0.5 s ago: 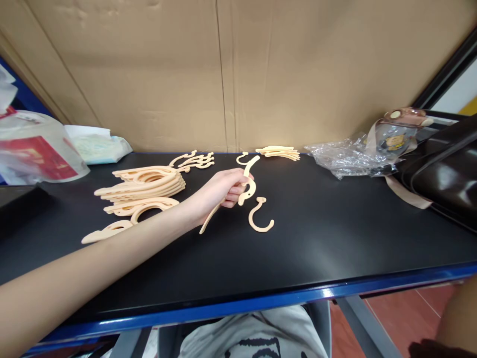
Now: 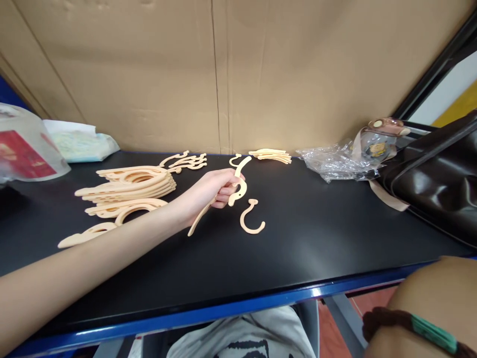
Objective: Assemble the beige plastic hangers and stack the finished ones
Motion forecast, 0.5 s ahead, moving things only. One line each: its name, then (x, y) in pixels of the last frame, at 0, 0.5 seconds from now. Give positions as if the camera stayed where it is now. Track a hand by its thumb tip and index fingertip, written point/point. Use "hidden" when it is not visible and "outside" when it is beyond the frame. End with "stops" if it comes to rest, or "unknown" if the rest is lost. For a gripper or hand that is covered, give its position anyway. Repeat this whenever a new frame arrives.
left hand: (240, 185)/(237, 184) (243, 174)/(243, 181)

